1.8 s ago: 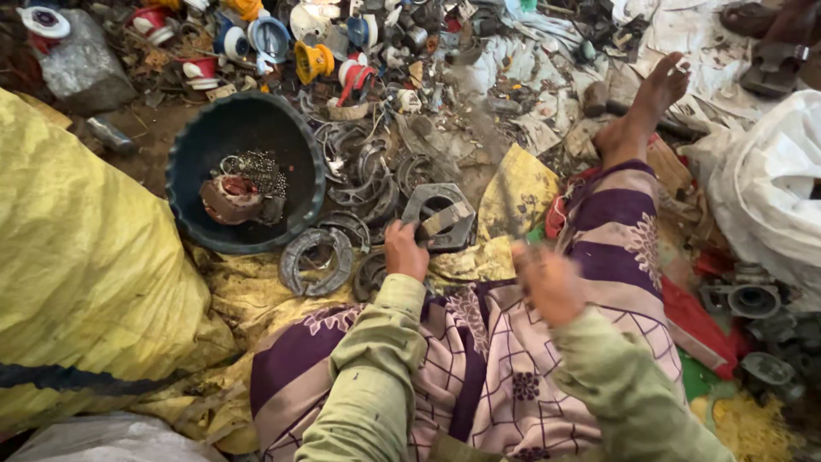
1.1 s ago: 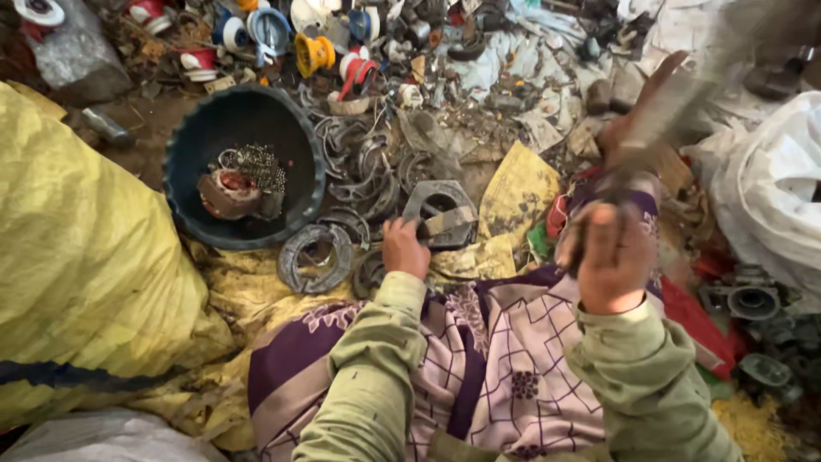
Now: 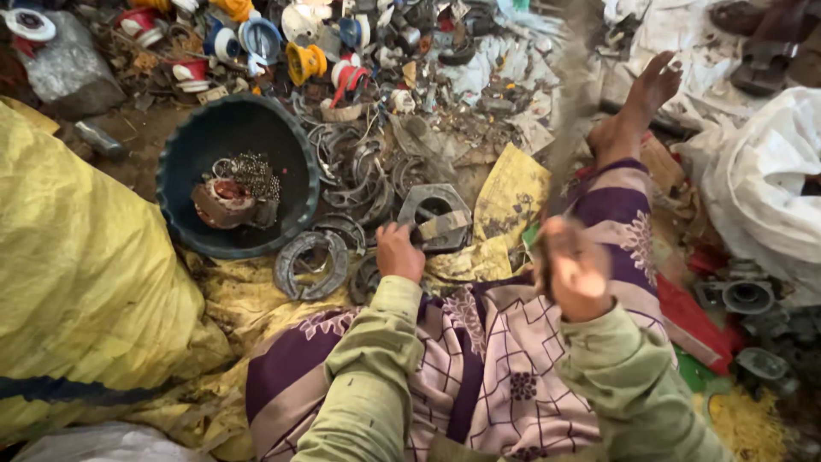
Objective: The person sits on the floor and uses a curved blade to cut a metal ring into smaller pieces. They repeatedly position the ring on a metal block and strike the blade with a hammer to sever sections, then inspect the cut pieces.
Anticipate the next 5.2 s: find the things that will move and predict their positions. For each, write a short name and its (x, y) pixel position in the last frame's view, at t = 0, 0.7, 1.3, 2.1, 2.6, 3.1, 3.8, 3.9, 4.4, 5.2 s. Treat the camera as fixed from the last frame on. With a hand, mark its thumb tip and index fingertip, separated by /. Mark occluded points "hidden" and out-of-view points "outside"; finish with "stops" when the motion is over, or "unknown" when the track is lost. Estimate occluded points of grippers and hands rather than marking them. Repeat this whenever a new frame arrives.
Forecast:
curved steel blade with dark handle: (568, 148) (628, 149) (473, 215) (446, 205) (478, 201) (469, 205) (508, 219) (552, 194) (552, 168) (454, 213)
left hand: (414, 237)/(416, 212) (424, 237)/(419, 213) (427, 239)/(415, 217) (423, 243)/(418, 213) (430, 244)/(421, 220) (420, 241)/(417, 219) (421, 245)/(417, 225) (417, 246)/(417, 225) (424, 245)/(417, 231) (417, 244)/(415, 227)
right hand: (543, 234)/(530, 252) (549, 265)/(541, 264) (499, 277)/(503, 283) (487, 281)/(499, 298) (498, 256)/(512, 273) (484, 268)/(496, 280) (519, 285)/(523, 282) (523, 281)/(526, 267) (536, 270)/(527, 280) (481, 277)/(494, 294)

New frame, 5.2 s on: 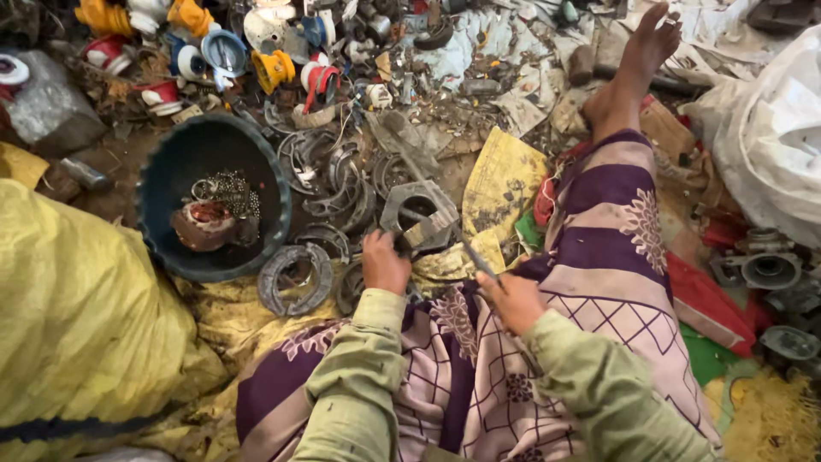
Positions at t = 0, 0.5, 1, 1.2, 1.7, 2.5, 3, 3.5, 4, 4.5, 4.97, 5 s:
curved steel blade with dark handle: (443, 208) (448, 199) (436, 224) (501, 213) (519, 171) (437, 207) (441, 208) (444, 205) (446, 218) (427, 208) (449, 220) (444, 209)
right hand: (475, 272)/(492, 288) (479, 269)/(493, 295) (473, 276)/(489, 306) (522, 281)/(521, 294) (521, 276)/(516, 288) (473, 272)/(485, 298) (472, 276)/(485, 302) (472, 276)/(482, 304) (466, 276)/(482, 300) (469, 273)/(480, 286) (488, 265)/(493, 291) (478, 268)/(490, 299)

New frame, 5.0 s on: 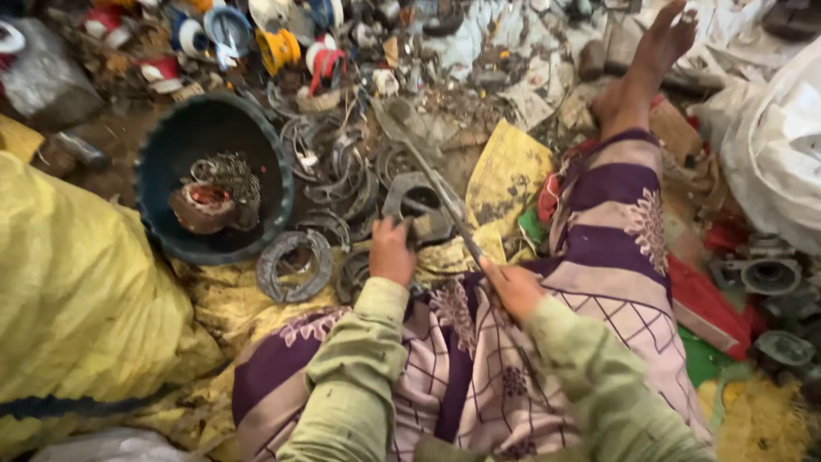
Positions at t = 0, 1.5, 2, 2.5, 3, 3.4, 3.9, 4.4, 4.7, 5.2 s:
curved steel blade with dark handle: (446, 201) (461, 197) (449, 209) (451, 206) (535, 201) (551, 179) (504, 192) (500, 181) (459, 226) (498, 217)
left hand: (408, 242)/(412, 210) (409, 236)/(399, 209) (406, 239)/(399, 215) (396, 230)/(392, 209) (408, 239)/(409, 214) stops
right hand: (479, 262)/(489, 294) (487, 262)/(493, 274) (479, 263)/(487, 282) (474, 256)/(492, 277) (521, 257)/(508, 271) (548, 260)/(532, 279) (513, 276)/(509, 291) (508, 266)/(508, 289) (469, 268)/(483, 274) (490, 258)/(491, 263)

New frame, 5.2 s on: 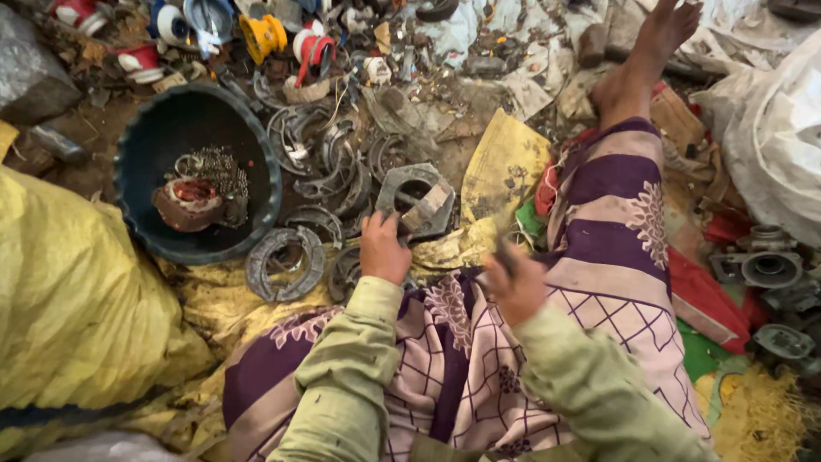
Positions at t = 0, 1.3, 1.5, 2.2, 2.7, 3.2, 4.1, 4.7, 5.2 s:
half-ring metal brake shoe with tan lining: (422, 210) (404, 220) (398, 223) (395, 240) (387, 235) (404, 231) (398, 234) (398, 218) (394, 219)
left hand: (407, 235)/(399, 206) (405, 249)/(389, 237) (413, 219)/(396, 204) (387, 213)/(393, 198) (377, 196)/(397, 196) (430, 241)/(409, 212) (383, 199)/(385, 237) (397, 208)/(402, 207) (392, 220)/(398, 214)
right hand: (486, 254)/(487, 258) (468, 249)/(470, 261) stops

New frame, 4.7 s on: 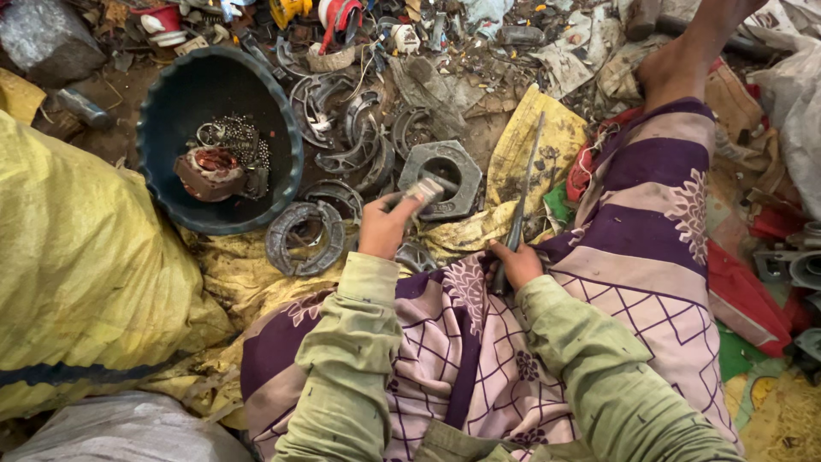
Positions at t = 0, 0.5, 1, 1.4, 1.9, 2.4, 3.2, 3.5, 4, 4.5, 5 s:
curved steel blade with dark handle: (526, 184) (526, 184) (527, 184) (527, 182) (527, 182) (527, 184) (517, 194) stops
half-ring metal brake shoe with tan lining: (421, 196) (417, 198) (417, 197) (423, 200) (422, 206) (431, 223) (479, 225) (486, 229) (475, 233) (477, 244) (478, 248)
left hand: (421, 186)/(426, 185) (415, 198)/(422, 192) (416, 194)/(423, 190) (443, 215)/(437, 183) (406, 224)/(400, 209) (428, 253)/(411, 236) (464, 250)/(453, 237) (467, 256)/(457, 244) (469, 256)/(467, 232) (473, 276)/(479, 258) (472, 275)/(472, 264)
right hand: (488, 236)/(487, 245) (489, 237)/(489, 247) (490, 237)/(491, 248) (489, 237)/(489, 246) (489, 237)/(490, 247) (488, 235)/(490, 247) (518, 225)/(497, 234) (513, 233)/(502, 238) (513, 235)/(515, 225) (503, 253)/(509, 222) (533, 217)/(523, 210)

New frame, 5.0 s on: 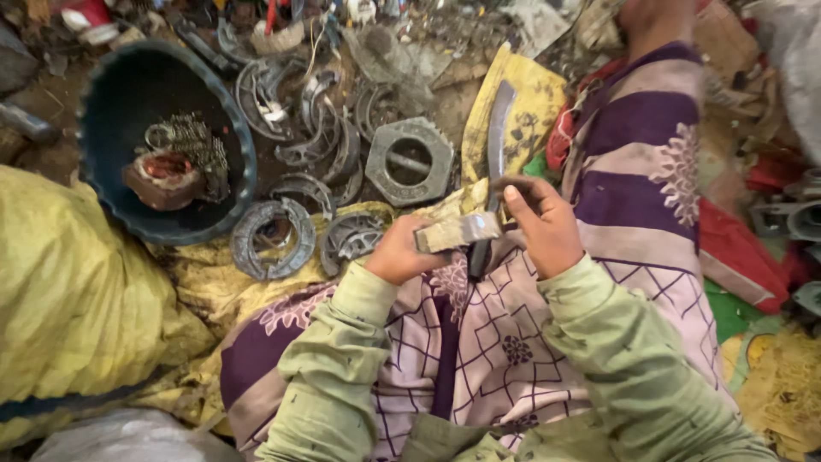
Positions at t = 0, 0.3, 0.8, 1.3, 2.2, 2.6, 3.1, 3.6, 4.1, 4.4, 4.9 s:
half-ring metal brake shoe with tan lining: (457, 231) (411, 191) (374, 194) (353, 231) (364, 236) (367, 251) (370, 249) (369, 258) (378, 268) (390, 262) (384, 263)
left hand: (451, 259)/(452, 248) (431, 211)/(401, 204) (414, 183)/(377, 174) (379, 209)/(364, 215) (390, 220)/(363, 232) (396, 237)/(373, 234) (402, 235)/(372, 242) (405, 245)/(375, 241) (412, 260)/(383, 251) (426, 253)/(389, 249) (421, 250)/(375, 249)
right hand: (511, 193)/(501, 186) (517, 186)/(514, 175) (573, 219)/(580, 200) (495, 288)/(504, 266) (466, 276)/(478, 249) (476, 271)/(489, 243) (472, 277)/(487, 247) (500, 194)/(512, 140) (402, 307)/(416, 261) (355, 383)/(365, 327) (340, 455)/(352, 389)

